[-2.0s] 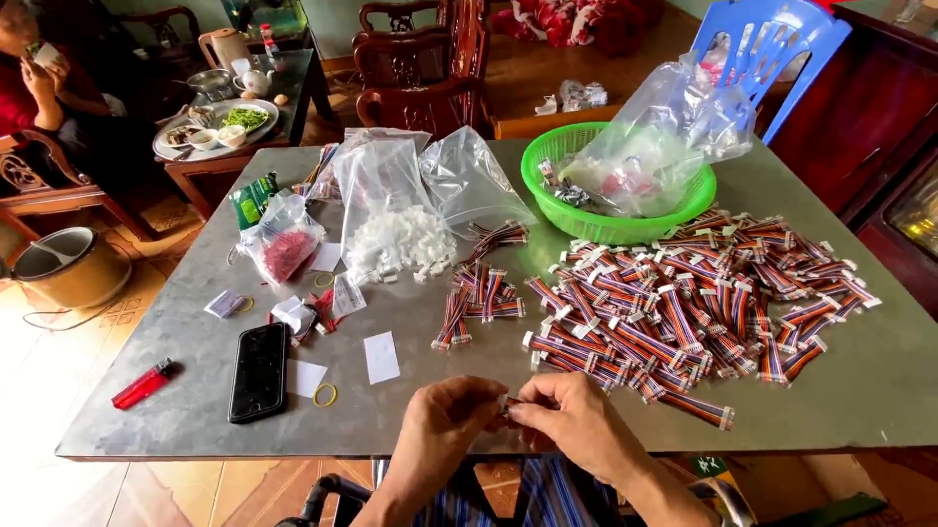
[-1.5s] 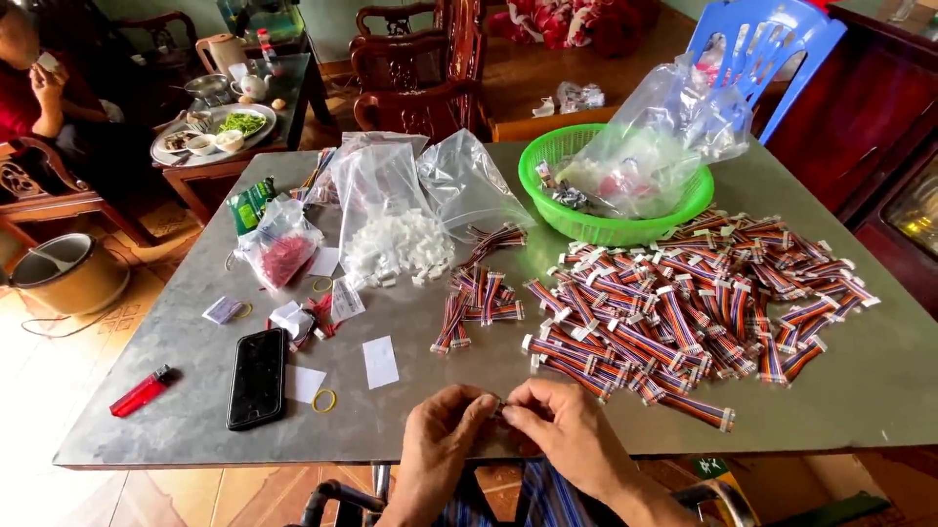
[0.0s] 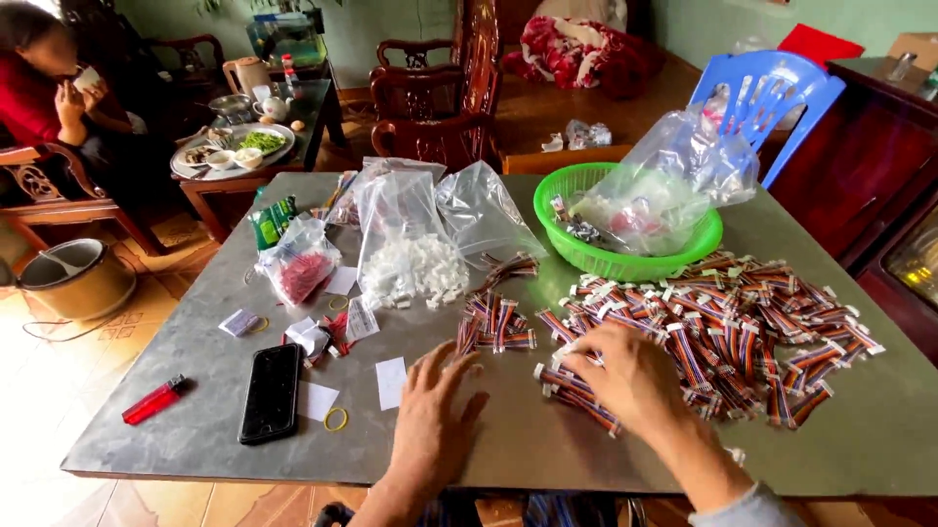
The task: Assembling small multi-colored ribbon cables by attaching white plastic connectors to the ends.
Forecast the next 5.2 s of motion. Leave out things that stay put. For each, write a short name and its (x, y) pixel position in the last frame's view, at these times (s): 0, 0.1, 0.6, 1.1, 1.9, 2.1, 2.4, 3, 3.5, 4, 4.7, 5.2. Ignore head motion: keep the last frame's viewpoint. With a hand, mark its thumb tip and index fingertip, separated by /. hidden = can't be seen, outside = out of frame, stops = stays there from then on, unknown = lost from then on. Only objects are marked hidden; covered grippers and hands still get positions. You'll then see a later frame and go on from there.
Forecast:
multicolored ribbon cable: (577, 356) (577, 331) hidden hidden hidden hidden hidden hidden hidden hidden hidden hidden
multicolored ribbon cable: (503, 324) (503, 324) (502, 314) (535, 330) (528, 432) (528, 445) (520, 466) (531, 469) (512, 428) (522, 429) (536, 428) (525, 435)
left hand: (484, 398)/(476, 355) (505, 406)/(493, 349) (505, 401)/(474, 349) (481, 382)/(477, 360) (521, 464)/(531, 463) (521, 481)/(526, 488) (512, 442)/(509, 430) (522, 431)/(517, 433) (502, 409)/(495, 430) (439, 307)/(439, 302) (492, 411)/(493, 408) (500, 420)/(507, 411)
right hand: (564, 359)/(575, 356) (554, 337)/(560, 329) (515, 310)/(509, 314) (534, 345)/(537, 361) (516, 438)/(518, 445) (518, 434)/(518, 443) (502, 445)/(515, 468) (516, 443)/(529, 464) (508, 425)/(498, 432) (513, 426)/(516, 439) (527, 425)/(523, 439) (523, 432)/(527, 450)

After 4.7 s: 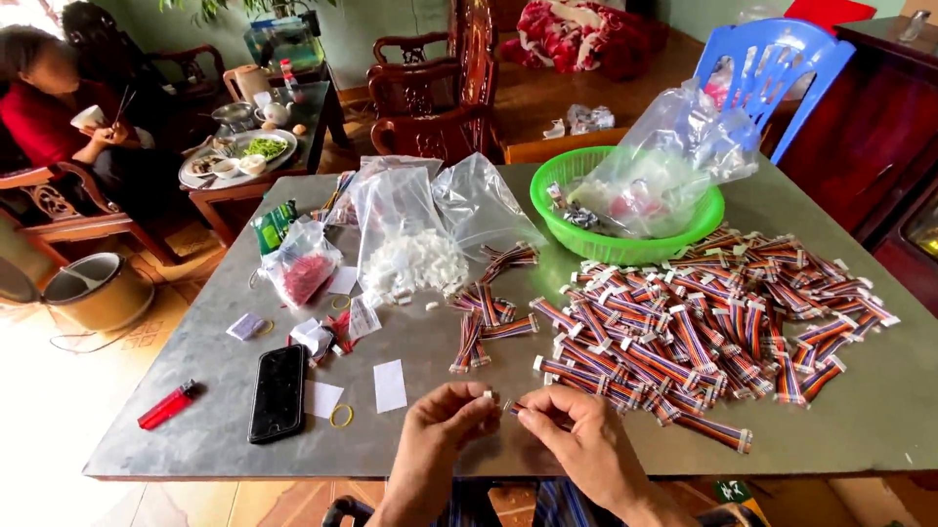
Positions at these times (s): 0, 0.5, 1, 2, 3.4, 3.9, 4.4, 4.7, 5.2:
multicolored ribbon cable: (531, 414) (520, 422) (523, 426) (527, 428) (520, 429) (516, 425) (518, 424) (564, 335) hidden
white plastic connector: (488, 395) (501, 408) (506, 419) (512, 423) (511, 420) (507, 414) (510, 416) (555, 340) hidden
left hand: (488, 399)/(490, 397) (496, 408)/(504, 399) (501, 417)/(509, 410) (506, 423)/(513, 415) (507, 423)/(510, 437) (502, 410)/(507, 430) (507, 417)/(505, 437) (516, 415)/(492, 357) (519, 410)/(479, 351)
right hand: (522, 412)/(519, 426) (517, 419)/(522, 436) (522, 422)/(528, 446) (523, 426)/(532, 449) (514, 428)/(513, 445) (507, 432)/(516, 446) (507, 432)/(505, 449) (550, 351)/(555, 324) (550, 332)/(542, 338)

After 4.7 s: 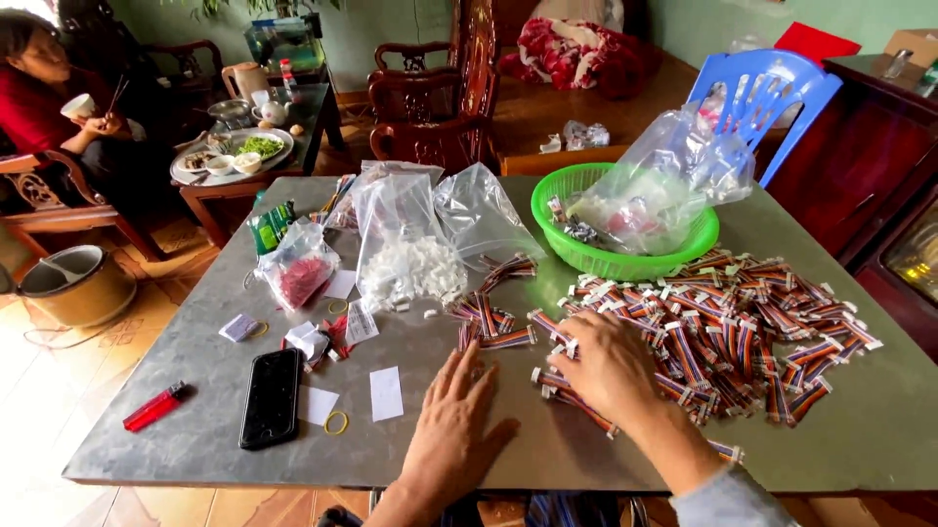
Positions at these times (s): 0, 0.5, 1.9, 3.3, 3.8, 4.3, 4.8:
multicolored ribbon cable: (507, 340) (525, 346) (538, 394) (526, 464) (539, 469) (534, 445) (531, 420)
left hand: (517, 423)/(495, 365) (520, 418)/(481, 358) (528, 424)/(532, 433) (521, 435)/(513, 440) (526, 432)/(522, 439) (520, 423)/(517, 436) (461, 355)/(459, 331)
right hand: (552, 360)/(558, 334) (551, 341)/(543, 348) (527, 421)/(526, 433) (507, 446)/(518, 466) (521, 452)/(538, 471) (521, 448)/(535, 466) (519, 416)/(520, 433)

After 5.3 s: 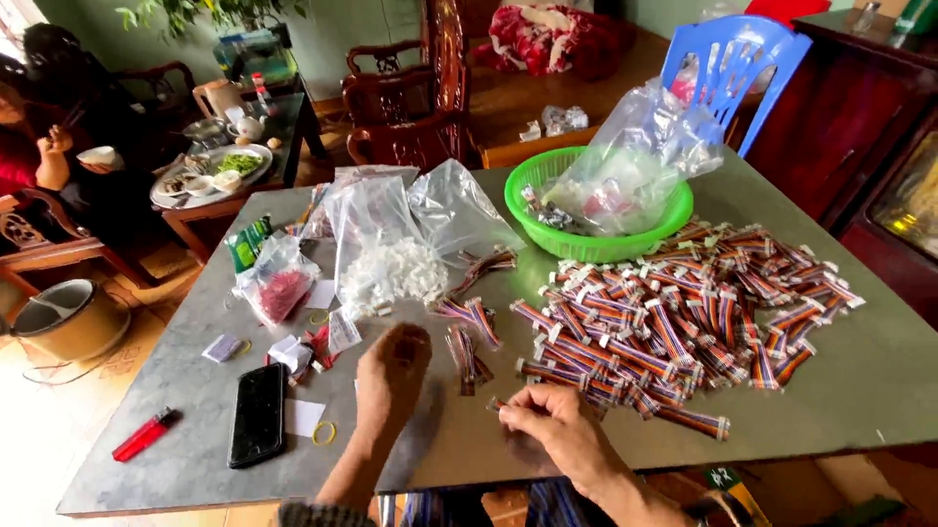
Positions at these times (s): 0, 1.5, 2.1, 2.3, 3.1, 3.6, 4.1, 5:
multicolored ribbon cable: (513, 411) (513, 436) (518, 440) (514, 438) (514, 435) (514, 436) (514, 430) (507, 429)
left hand: (423, 349)/(429, 348) (489, 431)/(500, 418) (492, 434)/(497, 421) (495, 436)/(502, 423) (493, 433)/(498, 421) (492, 433)/(500, 424) (485, 421)/(498, 411) (489, 416)/(493, 437)
right hand: (502, 413)/(504, 426) (506, 432)/(513, 456) (510, 433)/(528, 452) (510, 438)/(523, 459) (505, 438)/(510, 454) (501, 438)/(501, 447) (503, 435)/(503, 448) (499, 434)/(507, 453)

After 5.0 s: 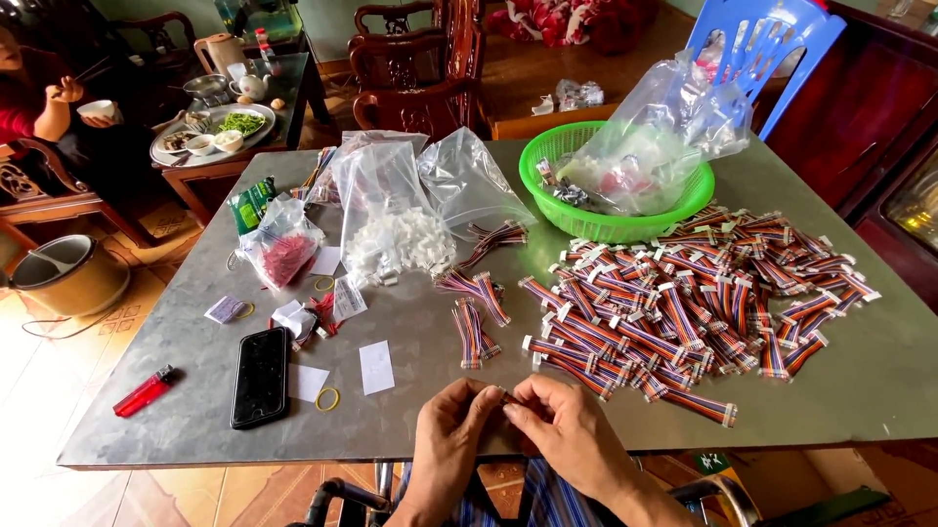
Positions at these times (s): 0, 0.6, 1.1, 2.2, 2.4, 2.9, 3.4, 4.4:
multicolored ribbon cable: (492, 299) (492, 299) (487, 296) (511, 403) (514, 416) (521, 449) (515, 387) (519, 394)
left hand: (496, 389)/(500, 410) (497, 394)/(496, 414) (472, 384)/(467, 349) (510, 432)/(508, 442) (517, 449)/(512, 460) (509, 413)/(504, 416) (493, 357)/(492, 348) (496, 393)/(491, 386)
right hand: (506, 407)/(514, 426) (504, 410)/(519, 432) (503, 308)/(512, 319) (500, 400)/(501, 409) (501, 397)/(506, 414) (495, 423)/(513, 441) (506, 387)/(505, 401) (511, 388)/(508, 405)

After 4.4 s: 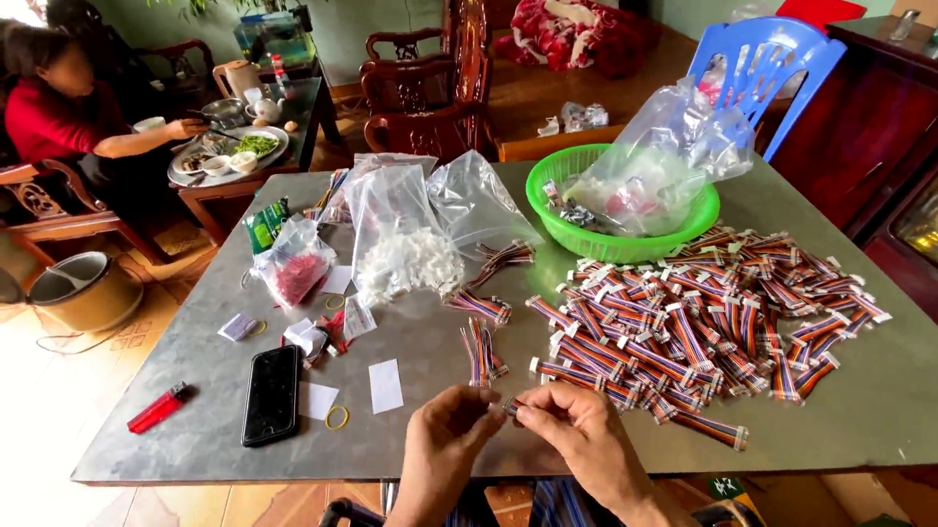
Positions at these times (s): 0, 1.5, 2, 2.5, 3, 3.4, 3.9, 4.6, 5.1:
white plastic connector: (494, 405) (510, 425) (508, 424) (509, 424) (511, 428) (508, 423) (507, 421) (508, 419) hidden
left hand: (504, 413)/(499, 406) (506, 418)/(518, 414) (503, 428)/(514, 417) (507, 427)/(515, 418) (507, 429)/(515, 419) (503, 426)/(512, 417) (500, 415)/(505, 435) stops
right hand: (519, 409)/(516, 425) (524, 426)/(534, 452) (521, 430)/(526, 440) (520, 439)/(534, 447) (520, 434)/(528, 453) (511, 435)/(525, 455) (511, 427)/(513, 442) (509, 434)/(519, 455) (512, 430)/(530, 450)

